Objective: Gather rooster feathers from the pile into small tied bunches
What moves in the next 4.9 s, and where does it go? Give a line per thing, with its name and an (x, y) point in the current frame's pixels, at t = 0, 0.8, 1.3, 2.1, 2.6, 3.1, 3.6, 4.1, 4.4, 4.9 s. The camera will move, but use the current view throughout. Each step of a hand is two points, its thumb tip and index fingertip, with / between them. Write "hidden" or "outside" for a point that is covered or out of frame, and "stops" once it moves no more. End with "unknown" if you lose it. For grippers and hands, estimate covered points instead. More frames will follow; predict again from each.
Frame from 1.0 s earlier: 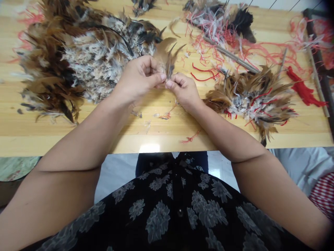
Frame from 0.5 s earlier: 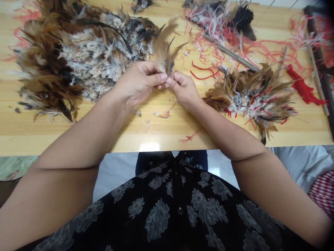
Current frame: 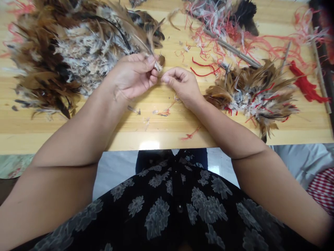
small bunch of brown rooster feathers: (145, 42) (155, 49) (150, 44) (169, 50) (171, 48) (171, 46) (167, 49) (165, 51) stops
left hand: (160, 60)/(151, 57) (169, 67)/(157, 72) (167, 67)/(154, 67) (145, 61)/(142, 57) (145, 82)/(142, 78) (148, 63)/(144, 65) (166, 69)/(157, 68) (163, 73)/(159, 71) (174, 74)/(156, 71) (176, 75)/(160, 71)
right hand: (151, 74)/(162, 80) (151, 75)/(165, 82) (154, 67)/(163, 80) (161, 64)/(168, 81) (164, 61)/(167, 79) (163, 61)/(168, 79) (158, 62)/(165, 79) (154, 64)/(166, 81) (151, 71)/(168, 82) (154, 74)/(166, 85)

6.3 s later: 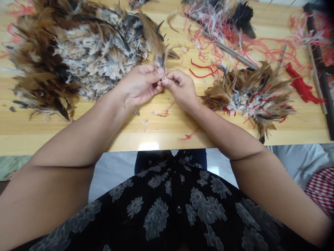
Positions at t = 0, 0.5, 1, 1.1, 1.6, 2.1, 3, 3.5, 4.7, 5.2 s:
small bunch of brown rooster feathers: (158, 49) (158, 47) (160, 49) (160, 50) (169, 48) (164, 50) (169, 48) (172, 46) (170, 50) (167, 51)
left hand: (171, 72)/(157, 72) (173, 70)/(160, 73) (173, 71)/(155, 72) (175, 73)/(157, 73) (168, 62)/(151, 65) (171, 71)/(161, 69) (171, 54)/(150, 60) (162, 72)/(157, 69) (164, 79)/(160, 70) (169, 69)/(153, 66)
right hand: (149, 76)/(164, 86) (153, 74)/(161, 84) (154, 71)/(163, 82) (152, 73)/(163, 83) (161, 66)/(165, 81) (160, 71)/(169, 82) (159, 67)/(165, 82) (160, 63)/(167, 79) (160, 66)/(164, 81) (160, 64)/(164, 80)

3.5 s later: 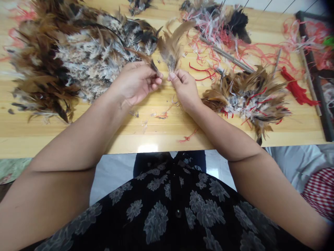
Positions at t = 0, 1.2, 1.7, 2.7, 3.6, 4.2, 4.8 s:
small bunch of brown rooster feathers: (171, 50) (168, 54) (166, 55) (175, 51) (176, 49) (168, 55) (166, 56)
small grey feather: (155, 78) (155, 78) (155, 78) (155, 78) (162, 67) hidden hidden
left hand: (161, 75)/(156, 72) (163, 82)/(159, 73) (168, 73)/(152, 70) (147, 72)/(144, 68) (166, 76)/(156, 70) (173, 77)/(155, 74) (176, 78)/(161, 78)
right hand: (159, 66)/(166, 82) (159, 70)/(163, 84) (159, 67)/(163, 83) (163, 59)/(169, 79) (164, 61)/(170, 80) (154, 70)/(166, 85) (158, 74)/(165, 86)

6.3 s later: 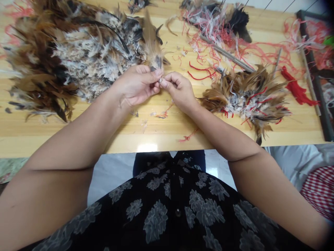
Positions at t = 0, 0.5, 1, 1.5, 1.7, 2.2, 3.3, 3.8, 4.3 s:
small bunch of brown rooster feathers: (153, 50) (157, 53) (156, 54) (156, 29) (145, 23) (145, 23) (165, 5) (192, 21) (172, 42)
white tying string: hidden hidden hidden hidden hidden (201, 36) (186, 7) hidden hidden
left hand: (167, 72)/(155, 76) (174, 74)/(154, 77) (192, 59)/(170, 70) (189, 60)/(180, 51) (191, 51)/(186, 45) (198, 42)/(202, 35) outside (168, 46)/(152, 33) unknown
right hand: (151, 77)/(159, 87) (148, 78)/(161, 87) (153, 71)/(164, 83) (148, 53)/(160, 72) (142, 56)/(158, 72) (139, 56)/(159, 68) (158, 44)/(167, 62) (178, 46)/(181, 60) (166, 64)/(175, 78)

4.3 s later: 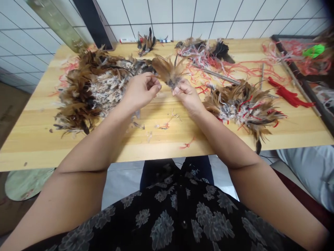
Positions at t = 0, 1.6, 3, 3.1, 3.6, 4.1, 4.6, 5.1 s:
small bunch of brown rooster feathers: (169, 72) (161, 79) (161, 78) (163, 75) (168, 71) (165, 74) (164, 72) (165, 70)
white tying string: hidden hidden hidden hidden (173, 90) (170, 93) (166, 98) (168, 94)
right hand: (165, 87)/(174, 96) (162, 86)/(171, 97) (163, 96)/(171, 96) (163, 93)/(171, 93) (167, 89)/(172, 93) (166, 93)/(169, 96) (163, 94)/(171, 97) (164, 95)/(172, 96)

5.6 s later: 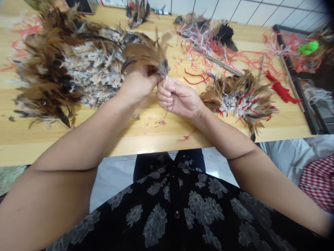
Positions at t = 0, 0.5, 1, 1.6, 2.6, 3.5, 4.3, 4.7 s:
small bunch of brown rooster feathers: (154, 57) (161, 50) (166, 53) (168, 50) (166, 58) (169, 57) (163, 62) (162, 62)
white tying string: (166, 79) (172, 71) (177, 76) (177, 78) (173, 84) (169, 80) (168, 85) (168, 84)
left hand: (168, 73)/(163, 76) (173, 73)/(162, 76) (179, 76)/(167, 80) (167, 65)/(162, 70) (173, 85)/(169, 75) (171, 83)/(165, 74) (166, 86)/(170, 80) (164, 86)/(169, 81)
right hand: (153, 78)/(170, 88) (165, 70)/(178, 79) (169, 73)/(178, 77) (168, 73)/(177, 81) (163, 84)/(171, 87) (164, 82)/(169, 87) (166, 86)/(171, 87) (164, 88)/(172, 87)

